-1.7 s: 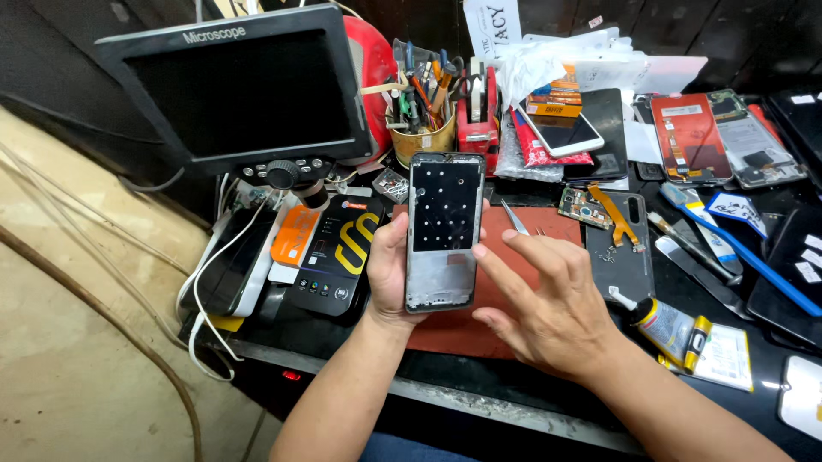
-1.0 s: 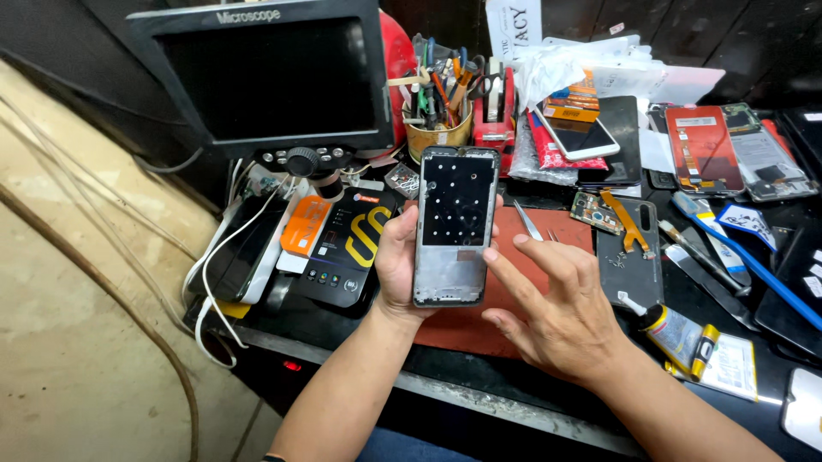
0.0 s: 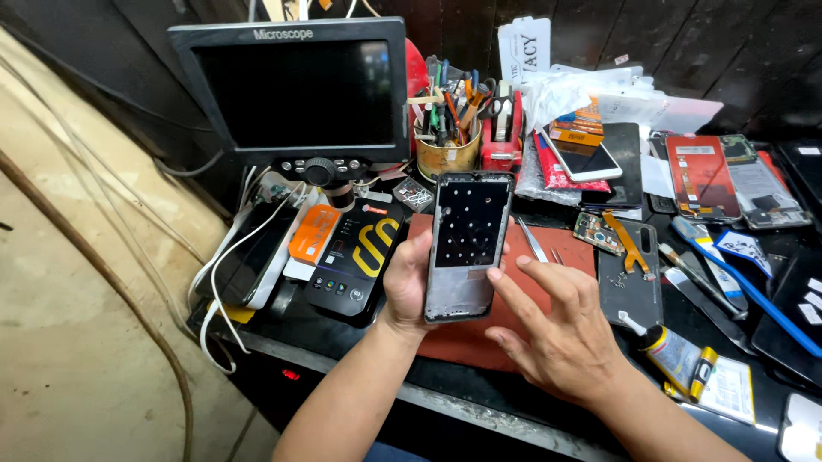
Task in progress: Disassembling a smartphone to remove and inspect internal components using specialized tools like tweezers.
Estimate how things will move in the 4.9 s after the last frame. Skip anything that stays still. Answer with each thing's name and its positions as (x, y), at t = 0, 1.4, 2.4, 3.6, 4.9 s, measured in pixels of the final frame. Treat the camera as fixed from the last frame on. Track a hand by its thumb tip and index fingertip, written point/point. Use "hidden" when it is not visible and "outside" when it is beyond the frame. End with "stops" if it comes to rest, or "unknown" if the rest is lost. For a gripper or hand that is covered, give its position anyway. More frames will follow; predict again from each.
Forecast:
smartphone chassis: (467, 246) (454, 263) (450, 277) (463, 292) (459, 291)
pointed flat-handled tweezers: (533, 243) (512, 245) (469, 250) hidden hidden
left hand: (428, 233)/(488, 219) (387, 249)/(440, 195) (386, 264)/(443, 216) (406, 257)/(470, 225) (403, 252)/(471, 224)
right hand: (488, 332)/(495, 276) (519, 274)/(518, 242) (493, 273)/(480, 245) (495, 275)/(485, 249) (499, 280)/(489, 253)

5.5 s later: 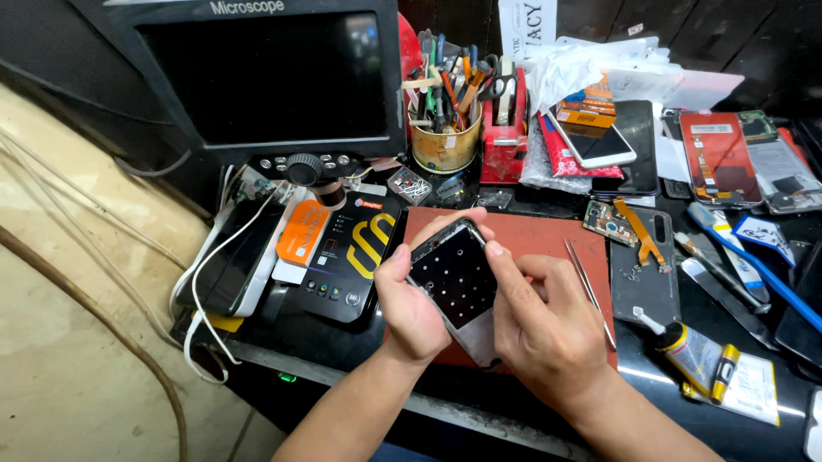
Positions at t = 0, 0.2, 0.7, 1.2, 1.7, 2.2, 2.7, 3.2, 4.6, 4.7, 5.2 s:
left hand: (408, 246)/(478, 216) (408, 244)/(476, 214) (406, 243)/(477, 212) (407, 242)/(478, 214) (401, 239)/(478, 215) (408, 241)/(480, 215) (407, 241)/(479, 215) (398, 240)/(474, 213) (398, 229)/(471, 207) (398, 229)/(470, 205) (397, 237)/(474, 209)

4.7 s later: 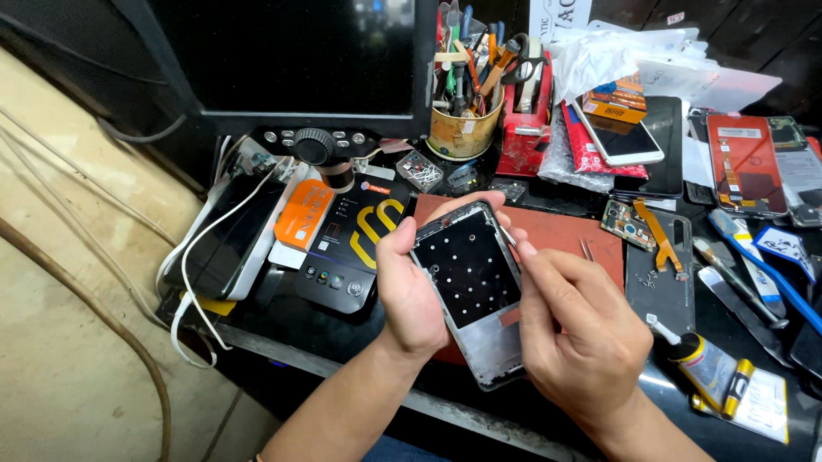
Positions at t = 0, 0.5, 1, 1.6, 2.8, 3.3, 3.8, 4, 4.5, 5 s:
left hand: (414, 218)/(494, 197) (415, 227)/(500, 202) (406, 240)/(478, 198) (412, 250)/(477, 199) (426, 261)/(484, 204) (422, 257)/(483, 202) (416, 257)/(480, 202) (416, 255)/(483, 202) (432, 260)/(496, 211) (432, 259)/(496, 214)
right hand: (530, 266)/(524, 240) (534, 274)/(524, 244) (522, 276)/(508, 252) (517, 278)/(501, 253) (522, 270)/(506, 250) (524, 267)/(516, 249) (523, 268)/(515, 248) (523, 268)/(520, 245) (525, 261)/(514, 238) (524, 267)/(508, 243)

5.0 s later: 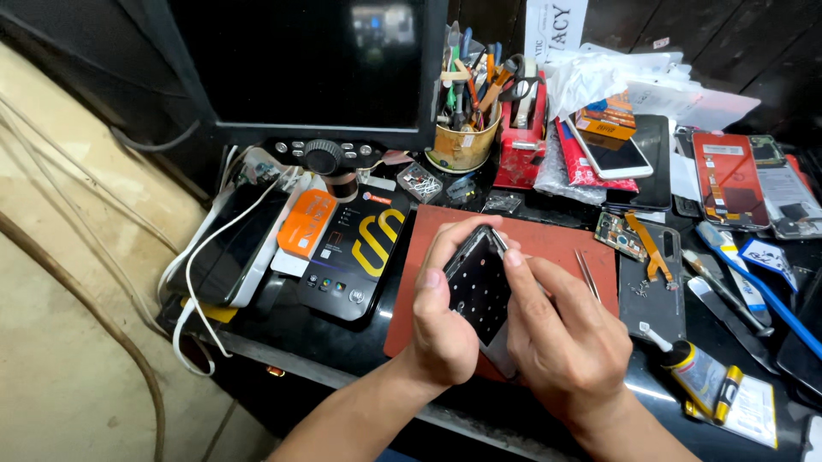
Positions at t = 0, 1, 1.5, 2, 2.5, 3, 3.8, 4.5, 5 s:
smartphone chassis: (483, 298) (485, 304) (489, 307) (485, 313) (495, 329) (484, 316) (485, 237) (414, 301) (423, 294)
pointed flat-handled tweezers: (502, 244) (507, 246) (507, 248) (580, 256) (608, 189) hidden hidden (523, 261) (523, 261)
left hand: (439, 268)/(499, 226) (440, 270)/(504, 231) (439, 268)/(507, 233) (415, 236)/(493, 210) (434, 219)/(525, 219) (378, 209)/(505, 201) (411, 194)/(436, 179) (366, 283)/(460, 263) (359, 279)/(470, 270)
right hand: (526, 278)/(511, 254) (527, 276)/(515, 253) (527, 278)/(517, 259) (581, 257)/(591, 222) (602, 231)/(602, 196) (531, 274)/(533, 258) (526, 257)/(504, 255) (477, 362)/(473, 325) (511, 389)/(503, 355)

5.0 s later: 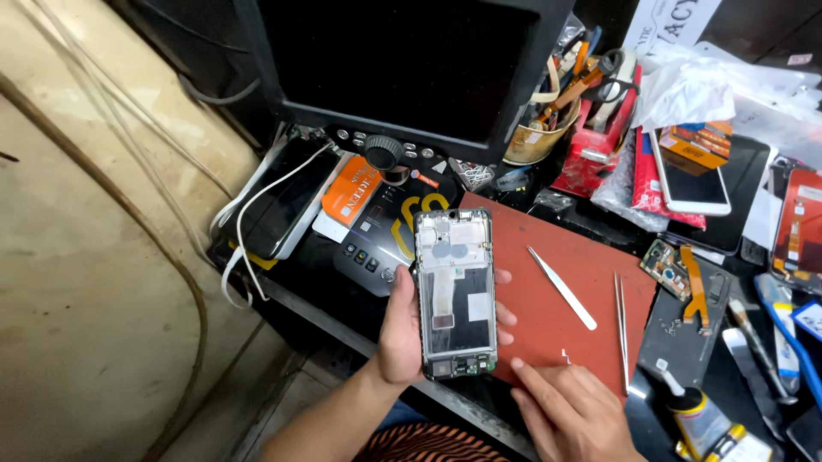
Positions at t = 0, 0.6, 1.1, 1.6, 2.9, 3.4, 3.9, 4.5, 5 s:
smartphone chassis: (456, 294) (451, 319) (453, 284) (494, 298) (495, 297) (502, 320) (500, 303) (496, 324) (507, 294)
long straight steel tweezers: (622, 332) (622, 332) (624, 295) (613, 348) (575, 361) (545, 339) (597, 335) (593, 351) (597, 366)
left hand: (399, 268)/(507, 278) (384, 296)/(504, 304) (444, 297)/(457, 245) (514, 320)/(471, 225) (513, 326)/(476, 232) (504, 330)/(495, 236) (520, 354)/(481, 235) (502, 352)/(499, 250) (508, 353)/(514, 255)
right hand: (518, 392)/(519, 363) (539, 353)/(534, 326) (608, 308)/(627, 296) (593, 352)/(581, 320) (525, 340)/(524, 334) (525, 344)/(512, 339) (519, 332)/(525, 333) (521, 325)/(521, 340) (502, 357)/(516, 320)

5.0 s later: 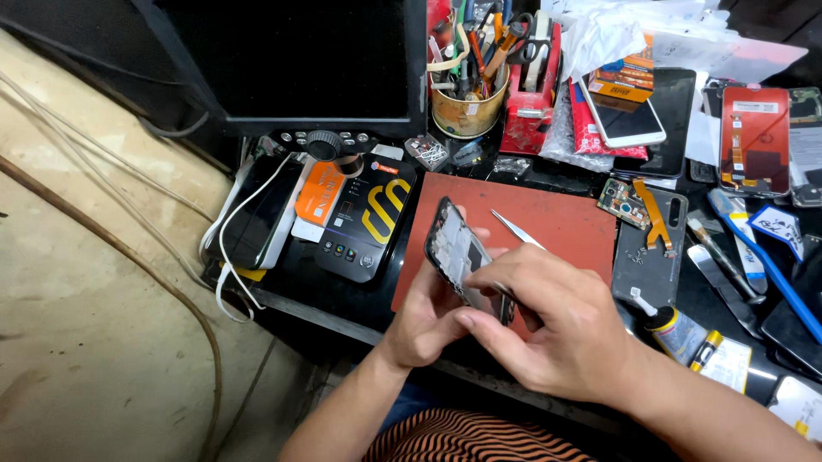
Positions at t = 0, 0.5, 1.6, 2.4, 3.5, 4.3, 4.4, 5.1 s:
smartphone chassis: (467, 263) (465, 261) (457, 261) (435, 281) (451, 314) (470, 311) (472, 311) (479, 296)
long straight steel tweezers: (506, 293) (488, 282) (489, 282) (608, 263) (571, 175) (497, 318) (496, 318) (499, 312)
left hand: (474, 314)/(471, 227) (483, 317)/(457, 218) (475, 317)/(457, 222) (416, 303)/(441, 243) (407, 301)/(488, 288) (471, 327)/(474, 246) (474, 325)/(477, 244) (492, 330)/(482, 243)
right hand: (463, 316)/(470, 281) (471, 297)/(474, 293) (468, 295)/(468, 294) (578, 256)/(574, 260) (574, 187)/(567, 189) (536, 338)/(514, 317) (535, 339)/(513, 317) (547, 355)/(512, 312)

